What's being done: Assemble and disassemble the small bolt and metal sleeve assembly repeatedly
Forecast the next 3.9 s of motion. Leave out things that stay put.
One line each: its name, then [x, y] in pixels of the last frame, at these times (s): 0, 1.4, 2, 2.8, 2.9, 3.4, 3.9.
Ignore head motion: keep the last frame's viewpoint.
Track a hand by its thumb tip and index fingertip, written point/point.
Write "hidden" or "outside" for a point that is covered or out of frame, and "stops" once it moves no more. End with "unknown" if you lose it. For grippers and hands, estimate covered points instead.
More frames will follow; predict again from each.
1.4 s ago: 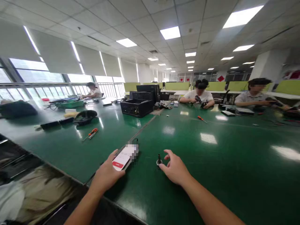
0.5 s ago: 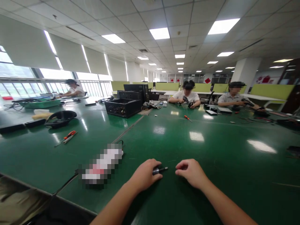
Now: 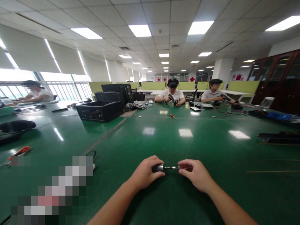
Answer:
metal sleeve with black bolt shaft: [161, 167] [168, 170] [168, 165] [170, 169] [170, 169] [169, 168] [168, 167]
left hand: [164, 175]/[166, 168] [171, 177]/[172, 169] [173, 172]/[171, 162] [173, 176]/[175, 167] [173, 176]/[175, 167] [172, 175]/[173, 166] [170, 173]/[172, 164]
right hand: [179, 170]/[176, 164] [179, 183]/[177, 156] [183, 173]/[179, 159] [176, 172]/[174, 170] [177, 172]/[175, 171] [178, 172]/[176, 170] [179, 169]/[177, 168]

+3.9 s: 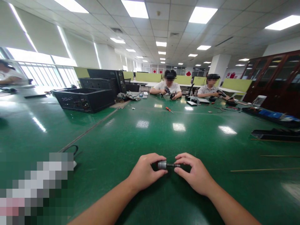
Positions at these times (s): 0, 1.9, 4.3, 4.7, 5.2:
metal sleeve with black bolt shaft: [163, 165] [93, 172] [119, 158] [174, 169] [171, 167]
small coil spring: [177, 166] [178, 162] hidden [182, 169] [179, 167]
left hand: [166, 172]/[167, 162] [107, 173]/[107, 150] [133, 164]/[130, 154] [176, 175]/[181, 165] [172, 174]/[174, 165]
right hand: [176, 168]/[174, 166] [176, 166]/[173, 164] [176, 172]/[171, 160] [196, 169]/[182, 157] [180, 172]/[177, 167]

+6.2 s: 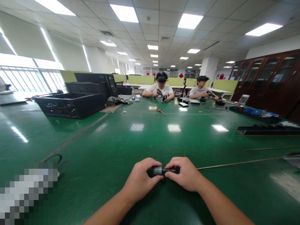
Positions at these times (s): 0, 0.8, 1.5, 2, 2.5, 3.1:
right hand: [167, 174]/[164, 173] [167, 173]/[165, 172] [168, 172]/[166, 170] [169, 171]/[167, 170] stops

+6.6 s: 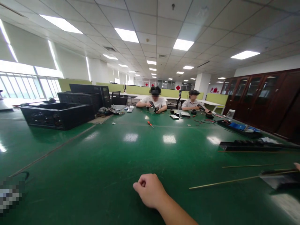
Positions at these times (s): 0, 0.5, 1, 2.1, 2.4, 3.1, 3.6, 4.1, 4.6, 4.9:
metal sleeve with black bolt shaft: hidden hidden [103, 157] [143, 189] [144, 192] [143, 192] [142, 190] [142, 188] stops
right hand: [136, 187]/[137, 193] [135, 193]/[136, 195] [141, 185]/[141, 177] [152, 197]/[150, 187] [150, 195]/[148, 193] [154, 198]/[150, 193] [153, 194]/[151, 193] [154, 191]/[152, 191] stops

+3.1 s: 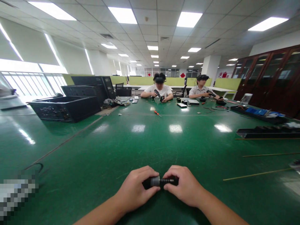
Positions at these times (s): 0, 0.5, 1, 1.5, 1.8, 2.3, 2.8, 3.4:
metal sleeve with black bolt shaft: [156, 181] [155, 180] [153, 178] [153, 177] [153, 177] stops
small coil spring: [165, 181] [165, 179] [166, 177] [166, 177] [167, 176] [168, 176] stops
left hand: [157, 188]/[160, 178] [156, 186]/[159, 177] [155, 184]/[159, 175] [155, 183]/[159, 174] [155, 183]/[158, 174] [154, 182]/[158, 173] stops
right hand: [167, 187]/[163, 182] [167, 183]/[164, 182] [167, 181]/[164, 180] [168, 181]/[165, 180] [168, 181]/[166, 180] [169, 181]/[166, 179] [168, 179]/[167, 178] [169, 178]/[168, 177]

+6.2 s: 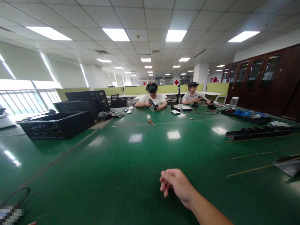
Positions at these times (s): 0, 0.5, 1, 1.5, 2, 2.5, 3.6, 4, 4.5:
metal sleeve with black bolt shaft: hidden hidden [111, 194] [148, 190] stops
right hand: [161, 171]/[161, 183] [159, 175]/[159, 184] [157, 193]/[155, 179] [173, 190]/[159, 173] [160, 199]/[156, 193] [158, 193]/[158, 194] [159, 193]/[158, 193] stops

